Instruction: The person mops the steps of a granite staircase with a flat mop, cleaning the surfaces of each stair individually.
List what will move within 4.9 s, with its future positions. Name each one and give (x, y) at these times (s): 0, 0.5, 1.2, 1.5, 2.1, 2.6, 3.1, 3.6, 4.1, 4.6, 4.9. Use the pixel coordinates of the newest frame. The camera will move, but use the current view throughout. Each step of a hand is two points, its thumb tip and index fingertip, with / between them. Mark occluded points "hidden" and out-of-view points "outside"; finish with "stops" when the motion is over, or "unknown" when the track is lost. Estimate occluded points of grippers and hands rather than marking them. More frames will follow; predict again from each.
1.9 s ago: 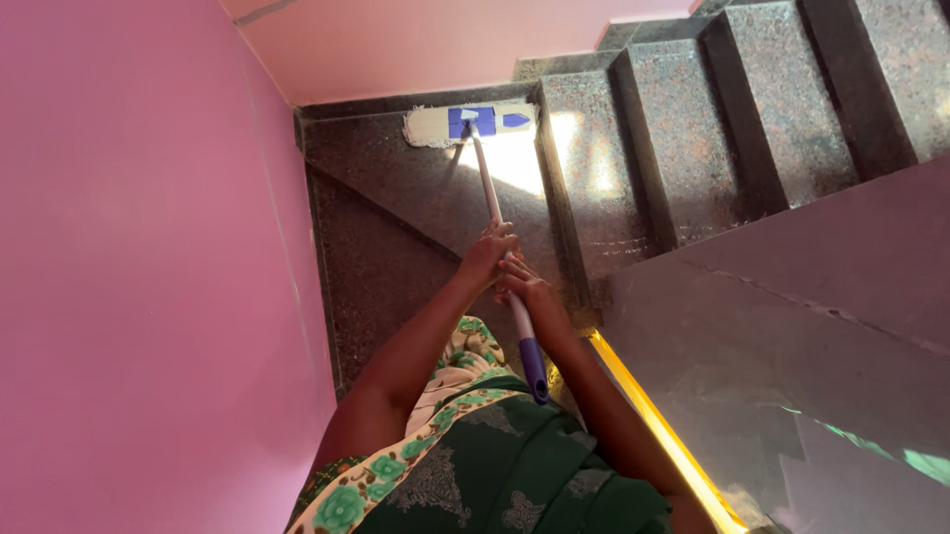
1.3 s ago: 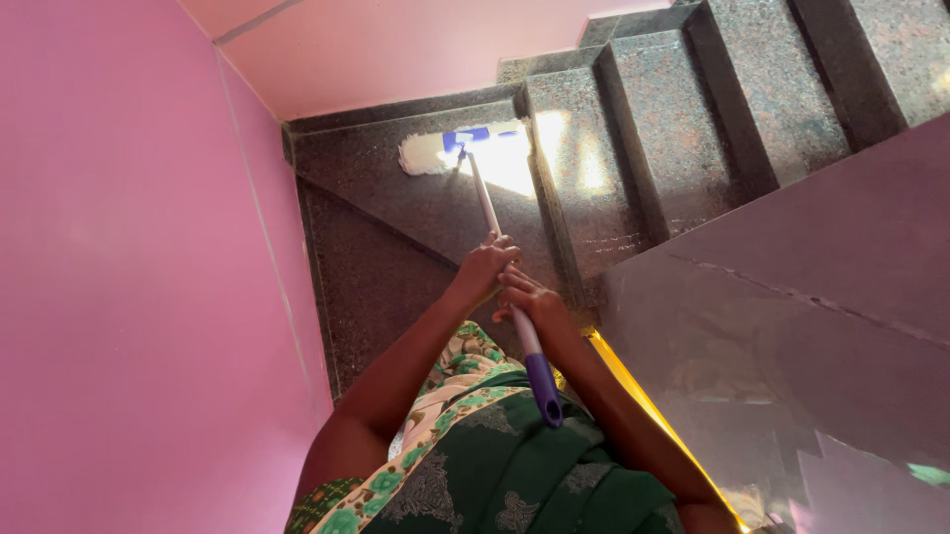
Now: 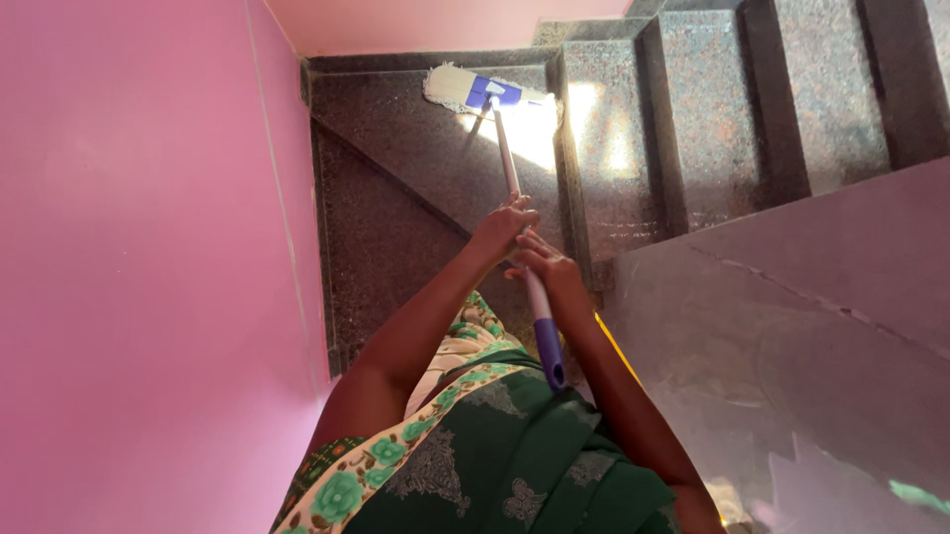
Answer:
flat mop with white pad and purple grip: (512, 178) (505, 190) (474, 208) (466, 198) (471, 213) (480, 261) (498, 247) (474, 201) (434, 214) (418, 181) (395, 188)
left hand: (526, 231)/(529, 226) (531, 247)/(525, 240) (496, 274)/(497, 263) (487, 262)/(486, 252) (496, 274)/(494, 265) (508, 334)/(531, 310) (534, 306)/(540, 298) (495, 255)/(502, 245) (484, 267)/(482, 261) (460, 228)/(459, 218) (452, 235)/(446, 226)
right hand: (518, 273)/(519, 260) (504, 290)/(512, 280) (458, 316)/(469, 308) (448, 301)/(453, 297) (455, 315)/(465, 306) (463, 380)/(478, 363) (502, 362)/(510, 349) (461, 303)/(465, 292) (449, 321)/(457, 302) (421, 278)/(426, 265) (407, 288)/(411, 270)

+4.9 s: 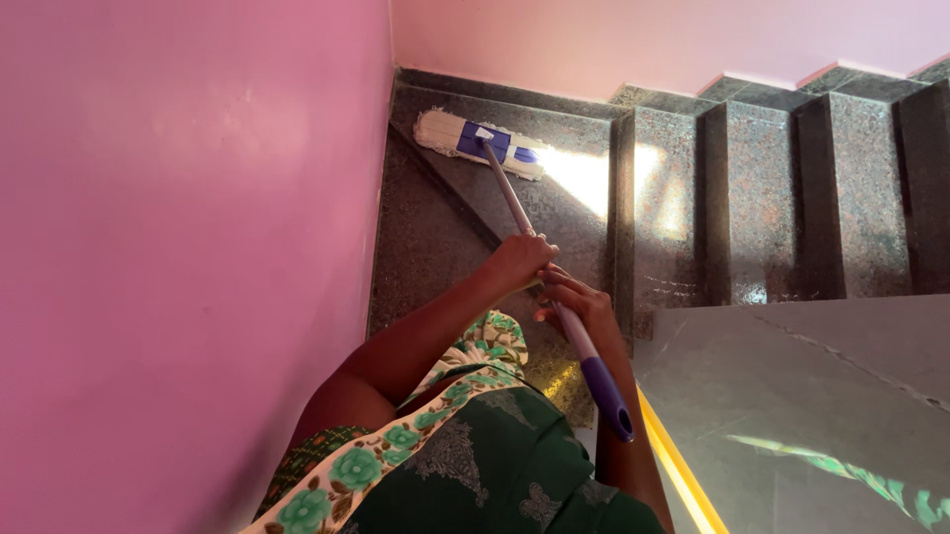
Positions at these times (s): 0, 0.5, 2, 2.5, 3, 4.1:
flat mop with white pad and purple grip: (520, 215) (503, 198) (521, 237) (510, 219) (557, 264) (612, 347)
left hand: (547, 267)/(542, 258) (523, 249)/(523, 241) (568, 294)/(558, 285) (539, 264)/(533, 259) (596, 321)/(589, 315) (639, 440)/(638, 439)
right hand: (535, 313)/(543, 296) (508, 292)/(514, 281) (563, 340)/(567, 323) (524, 315)/(520, 301) (600, 374)/(598, 365) (646, 495)/(655, 487)

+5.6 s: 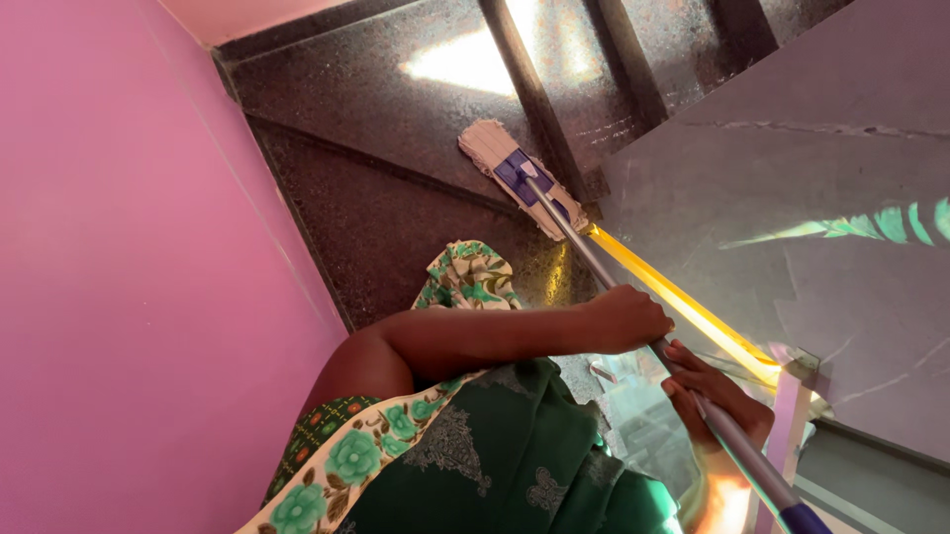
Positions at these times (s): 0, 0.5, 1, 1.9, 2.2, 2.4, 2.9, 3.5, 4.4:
flat mop with white pad and purple grip: (592, 263) (572, 226) (509, 150) (512, 123) (510, 104) (512, 97) (504, 96) (510, 107) (479, 122)
left hand: (651, 336)/(655, 331) (623, 291)/(628, 287) (545, 201)/(540, 197) (548, 184)/(550, 161) (563, 162)/(557, 136) (549, 158)/(544, 127) (535, 141)/(534, 132) (555, 151)/(545, 142) (525, 161)/(516, 154)
right hand: (662, 388)/(670, 374) (628, 341)/(638, 328) (547, 254)/(549, 241) (580, 224)/(567, 211) (570, 195)/(572, 184) (558, 177)/(557, 164) (554, 180)/(542, 171) (564, 188)/(560, 171) (542, 203)/(532, 184)

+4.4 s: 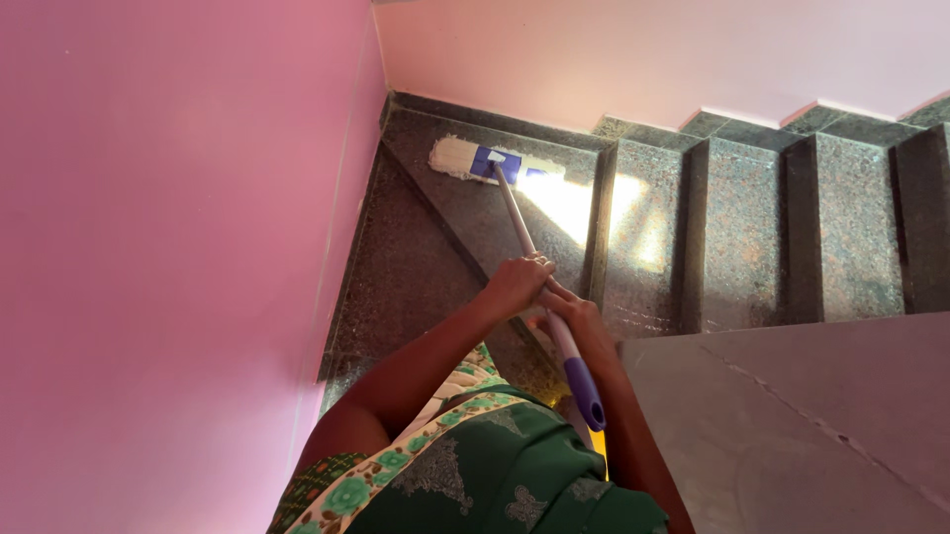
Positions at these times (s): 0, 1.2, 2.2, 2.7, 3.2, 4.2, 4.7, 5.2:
flat mop with white pad and purple grip: (524, 236) (491, 223) (442, 201) (428, 205) (427, 205) (430, 209) (438, 202) (442, 223)
left hand: (546, 289)/(542, 279) (510, 268)/(508, 262) (455, 255)/(466, 227) (444, 265)/(460, 245) (442, 257)/(452, 246) (444, 275)/(456, 254) (454, 262)/(464, 246) (456, 293)/(465, 273)
right hand: (531, 323)/(532, 303) (496, 307)/(499, 294) (424, 282)/(426, 263) (404, 300)/(414, 286) (405, 295)/(411, 287) (411, 294)/(410, 290) (419, 274)/(415, 273) (432, 307)/(426, 299)

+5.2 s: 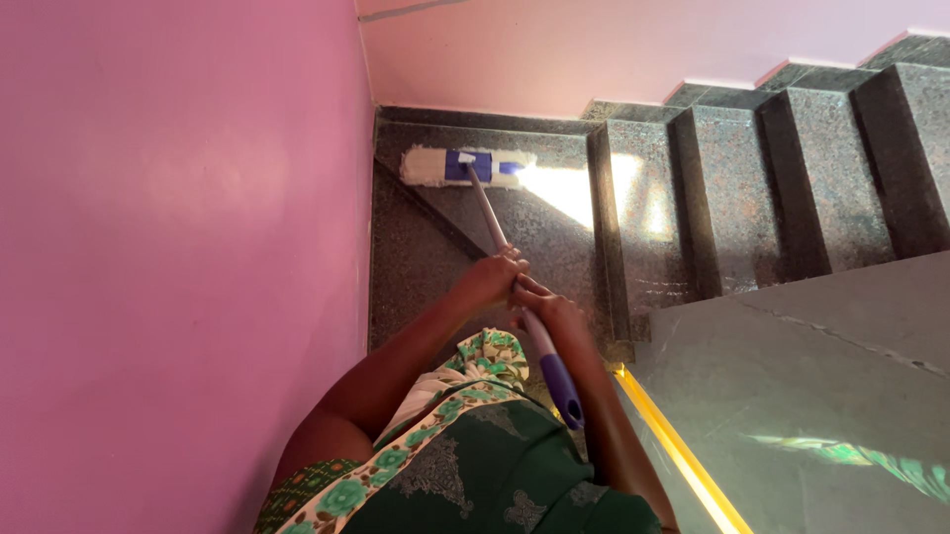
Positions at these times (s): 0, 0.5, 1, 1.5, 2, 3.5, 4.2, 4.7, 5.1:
flat mop with white pad and purple grip: (497, 233) (499, 215) (531, 246) (530, 224) (566, 251) (593, 226) (584, 224) (606, 242) (587, 223)
left hand: (514, 298)/(519, 277) (514, 268)/(514, 260) (556, 312)/(558, 291) (540, 286)/(542, 272) (582, 319)/(585, 299) (588, 290)/(600, 263) (573, 283)/(584, 255) (590, 304)/(599, 278) (574, 284)/(585, 254)
right hand: (518, 317)/(509, 311) (514, 300)/(503, 292) (557, 342)/(547, 318) (546, 312)/(532, 297) (600, 344)/(587, 329) (612, 325)/(602, 301) (588, 314)/(586, 293) (610, 328)/(623, 315) (588, 305)/(594, 289)

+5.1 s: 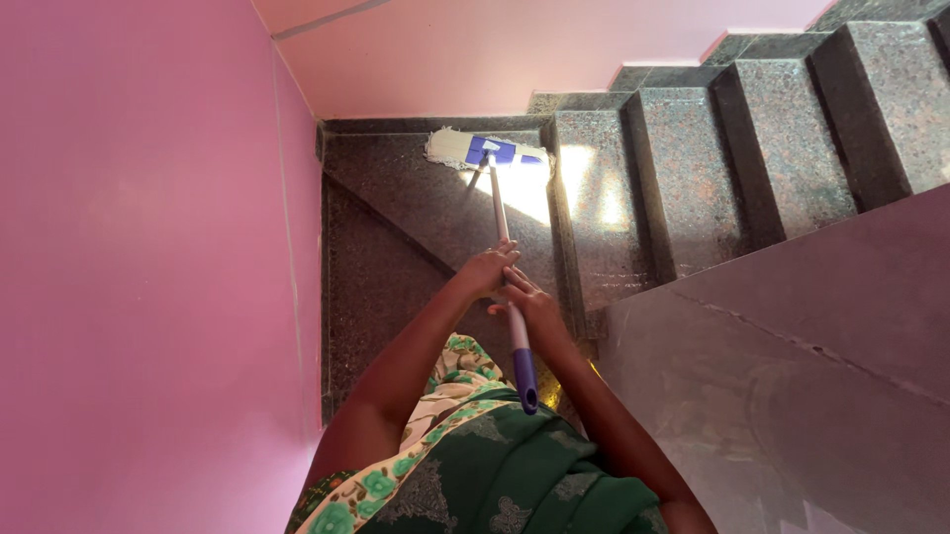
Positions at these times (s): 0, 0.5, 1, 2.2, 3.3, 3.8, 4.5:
flat mop with white pad and purple grip: (502, 223) (511, 240) (499, 226) (471, 220) (412, 217) (386, 232) (380, 221)
left hand: (507, 284)/(516, 253) (532, 298)/(531, 276) (512, 277)/(517, 259) (487, 278)/(489, 259) (434, 270)/(438, 249) (416, 285)/(415, 271) (404, 262)/(410, 248)
right hand: (493, 308)/(497, 291) (536, 329)/(527, 316) (504, 324)/(498, 300) (476, 317)/(476, 296) (404, 311)/(400, 285) (374, 333)/(386, 323) (365, 317)/(380, 301)

